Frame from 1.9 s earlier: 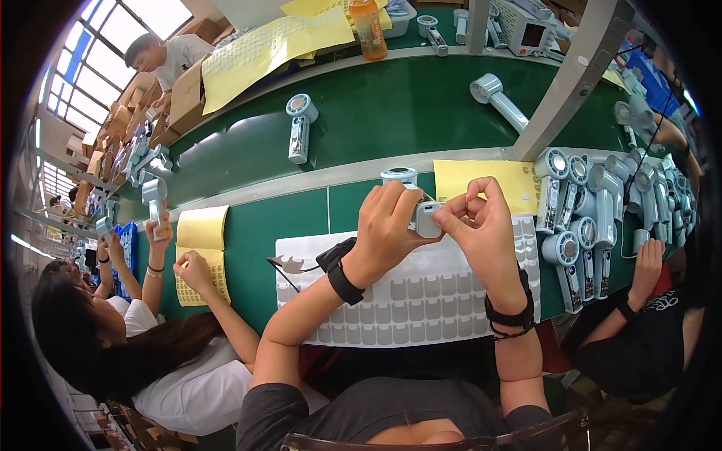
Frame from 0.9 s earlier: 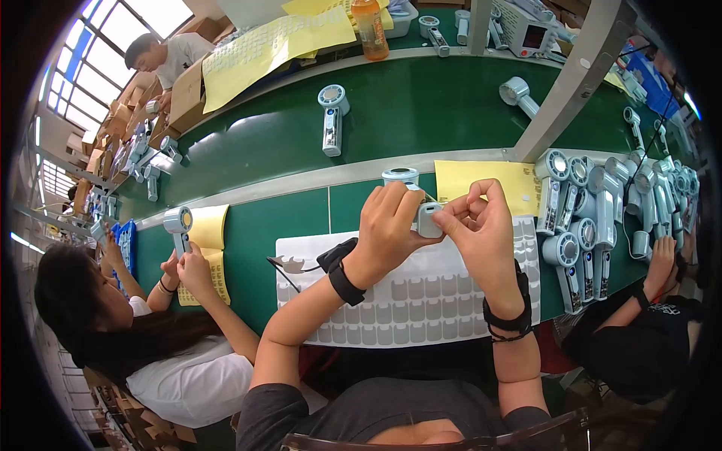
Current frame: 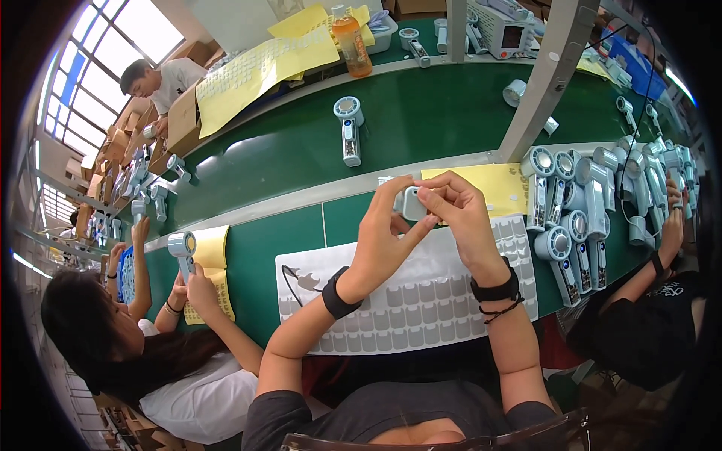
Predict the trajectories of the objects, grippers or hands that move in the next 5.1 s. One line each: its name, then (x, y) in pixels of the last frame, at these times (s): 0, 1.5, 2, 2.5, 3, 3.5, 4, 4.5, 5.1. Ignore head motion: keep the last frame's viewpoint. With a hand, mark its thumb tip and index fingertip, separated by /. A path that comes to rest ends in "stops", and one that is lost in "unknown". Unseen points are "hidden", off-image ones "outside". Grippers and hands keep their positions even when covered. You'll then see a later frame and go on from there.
light blue handheld fan: (411, 202) (439, 110) stops
light blue handheld fan: (350, 130) (397, 111) (396, 122) (400, 197) (416, 211) (413, 208) (415, 207) (377, 149) (347, 132)
gray sticker: hidden hidden hidden (402, 280) (429, 224) (427, 223) (427, 225) hidden hidden
left hand: (431, 219)/(415, 186) (420, 144)/(392, 123) (403, 134)/(383, 117) (424, 208)/(403, 175) (438, 237)/(437, 199) (432, 235)/(434, 201) (432, 236)/(434, 203) (421, 193)/(423, 183) (373, 145)/(366, 124)
right hand: (419, 194)/(421, 188) (376, 302)/(372, 293) (372, 300)/(372, 294) (410, 282)/(415, 273) (436, 219)/(455, 191) (434, 220)/(458, 194) (431, 220)/(457, 196) (445, 216)/(452, 193) (365, 305)/(357, 295)

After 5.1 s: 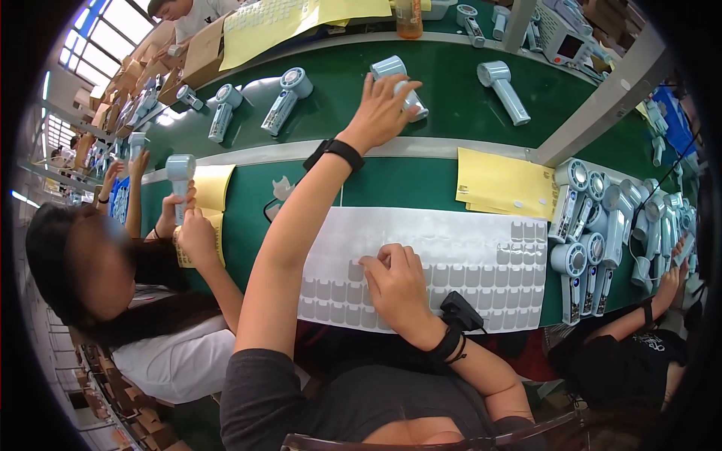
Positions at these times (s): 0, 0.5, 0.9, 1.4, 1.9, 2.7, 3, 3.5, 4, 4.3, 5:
light blue handheld fan: (397, 86) (543, 100) stops
light blue handheld fan: (287, 99) (302, 88) (408, 127) (467, 196) (461, 195) (462, 194) (468, 198) (494, 195) (384, 70) (410, 76) (410, 76)
light blue handheld fan: (223, 112) (223, 112) (223, 112) (223, 112) (223, 112) (223, 112) (223, 112) (223, 112) (223, 112) (223, 112) (382, 140)
gray sticker: (355, 271) (355, 270) (401, 251) (457, 215) (455, 216) (457, 218) (449, 216) (465, 191) hidden hidden hidden
left hand: (410, 108)/(407, 86) (308, 109)/(293, 91) (398, 133)/(380, 107) (453, 220)/(452, 184) (455, 222)/(454, 187) (455, 220)/(455, 189) (454, 219)/(455, 187) (460, 208)/(469, 166) (382, 117)/(401, 99) (369, 112)/(369, 82) (387, 129)/(368, 108)
right hand: (370, 276)/(365, 263) (356, 274)/(355, 265) (410, 248)/(417, 238) (467, 210)/(499, 196) (465, 213)/(501, 200) (461, 214)/(499, 201) (465, 210)/(488, 195) (476, 197)/(480, 180) (422, 274)/(415, 263) (419, 280)/(414, 267) (414, 277)/(414, 271)

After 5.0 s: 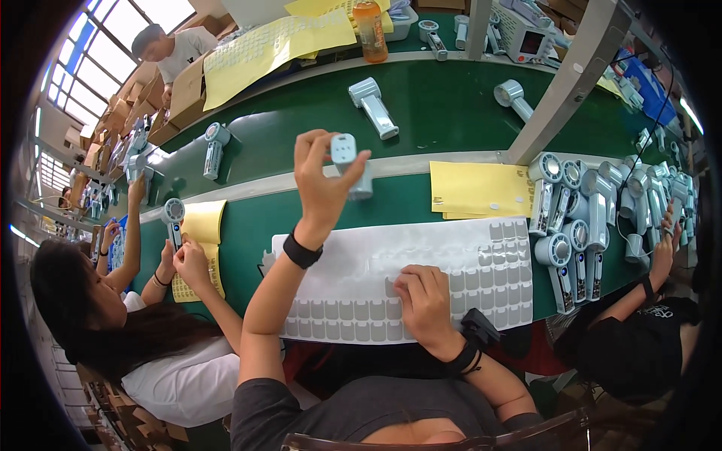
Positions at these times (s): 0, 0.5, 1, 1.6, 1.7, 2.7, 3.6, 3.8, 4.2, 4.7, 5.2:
light blue handheld fan: (350, 166) (400, 219) (394, 218) (394, 216) (394, 216) (396, 215) (403, 211) (366, 133) (347, 115) (368, 113) (368, 113)
light blue handheld fan: (214, 149) (214, 149) (214, 149) (214, 149) (214, 149) (214, 149) (214, 149) (214, 149) (214, 149) (299, 129) (392, 187)
gray sticker: (394, 288) (430, 243) (415, 235) (415, 236) (415, 236) (415, 237) (415, 238) hidden hidden hidden hidden
left hand: (361, 154)/(341, 137) (424, 236)/(419, 204) (422, 242)/(423, 212) stops
right hand: (403, 289)/(402, 283) (437, 242)/(453, 218) (426, 229)/(453, 211) (427, 229)/(452, 212) (427, 230)/(452, 212) (425, 231)/(448, 210) (440, 213)/(443, 199) (425, 239)/(433, 223) (394, 302)/(381, 291) (376, 313)/(369, 305) (378, 308)/(382, 303)

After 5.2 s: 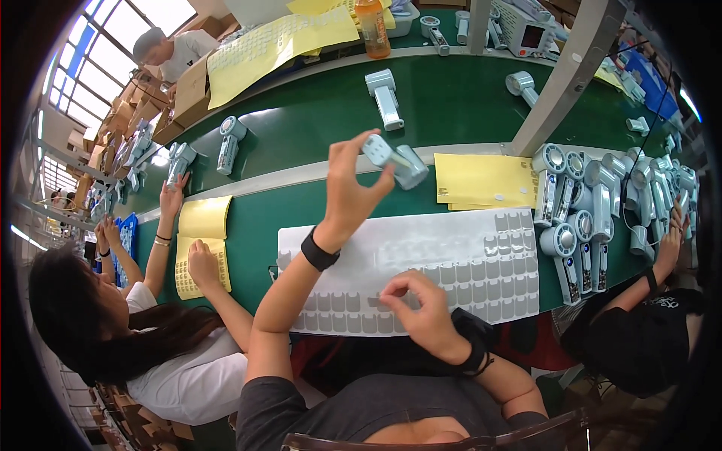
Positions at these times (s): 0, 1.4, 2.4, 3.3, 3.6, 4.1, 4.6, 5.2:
light blue handheld fan: (395, 161) (448, 194) (434, 161) (392, 106) stops
light blue handheld fan: (229, 143) (229, 143) (229, 143) (307, 115) (323, 119) (418, 189) stops
gray sticker: (378, 301) (455, 216) (446, 196) hidden hidden hidden hidden hidden
gray sticker: hidden hidden hidden (414, 277) (414, 278) (439, 231) (433, 215) (433, 216)
right hand: (384, 300)/(388, 294) (462, 213)/(490, 194) (464, 206)/(462, 197) (430, 277)/(425, 267) (425, 276)/(424, 271) (444, 228)/(460, 209) (440, 212)/(469, 192) (439, 212)/(470, 192)

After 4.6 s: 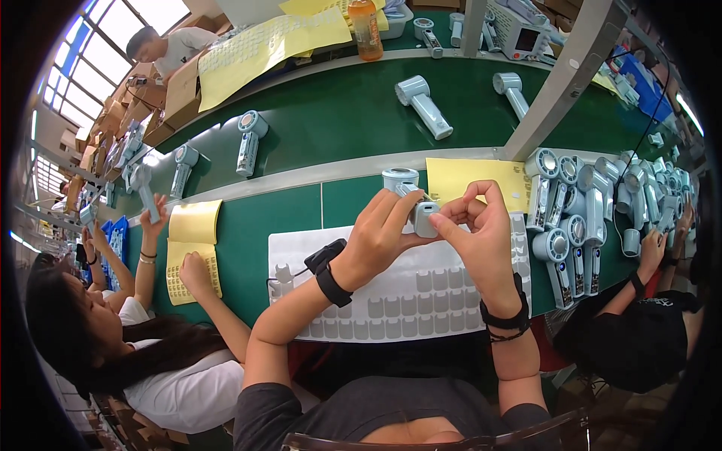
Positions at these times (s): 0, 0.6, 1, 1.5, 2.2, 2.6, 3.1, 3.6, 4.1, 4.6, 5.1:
light blue handheld fan: (414, 202) (414, 202) (416, 203) (422, 203) (418, 180) (375, 98) (396, 102) stops
light blue handheld fan: (249, 142) (249, 142) (249, 142) (249, 142) (249, 142) (249, 142) (344, 114) (390, 164) (437, 211) stops
gray sticker: (426, 222) (427, 223) (427, 224) (429, 226) (401, 177) hidden hidden hidden hidden hidden hidden
gray sticker: hidden hidden hidden hidden (424, 281) (424, 281) (424, 281) (423, 281) (453, 240) (440, 231) (440, 230)
left hand: (430, 234)/(419, 193) (430, 236)/(420, 194) (430, 236)/(422, 194) (432, 238)/(423, 197) (412, 192)/(410, 153) (376, 134)/(387, 108) (337, 144)/(325, 114) (391, 172)/(374, 150) (444, 236)/(428, 202) (444, 238)/(432, 205) (447, 239)/(435, 203)
right hand: (434, 219)/(463, 198) (433, 218)/(465, 198) (433, 219)/(465, 200) (439, 211)/(465, 198) (444, 199)/(439, 187) (441, 277)/(434, 264) (433, 282)/(433, 276) (431, 278)/(432, 277) (460, 234)/(484, 219) (446, 227)/(477, 214) (447, 226)/(476, 214)

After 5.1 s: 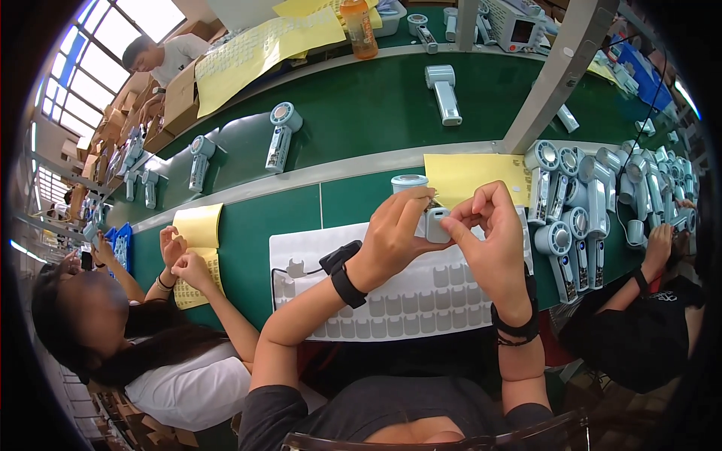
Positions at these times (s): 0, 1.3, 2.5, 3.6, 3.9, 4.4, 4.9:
light blue handheld fan: (424, 209) (424, 210) (427, 205) (346, 115) stops
light blue handheld fan: (281, 135) (281, 135) (281, 135) (399, 105) (408, 139) (440, 208) (440, 209)
gray sticker: (438, 227) (437, 228) (426, 207) hidden hidden hidden hidden
gray sticker: hidden hidden hidden (437, 278) (439, 277) (454, 237) (449, 227)
left hand: (446, 235)/(432, 200) (445, 237)/(431, 200) (437, 216)/(430, 182) (405, 141)/(383, 127) (410, 150)/(396, 128) (439, 237)/(449, 191) (446, 237)/(451, 199)
right hand: (444, 223)/(474, 209) (441, 224)/(471, 214) (440, 198)/(432, 188) (450, 279)/(449, 268) (445, 278)/(449, 273) (465, 234)/(484, 213) (458, 224)/(486, 206)

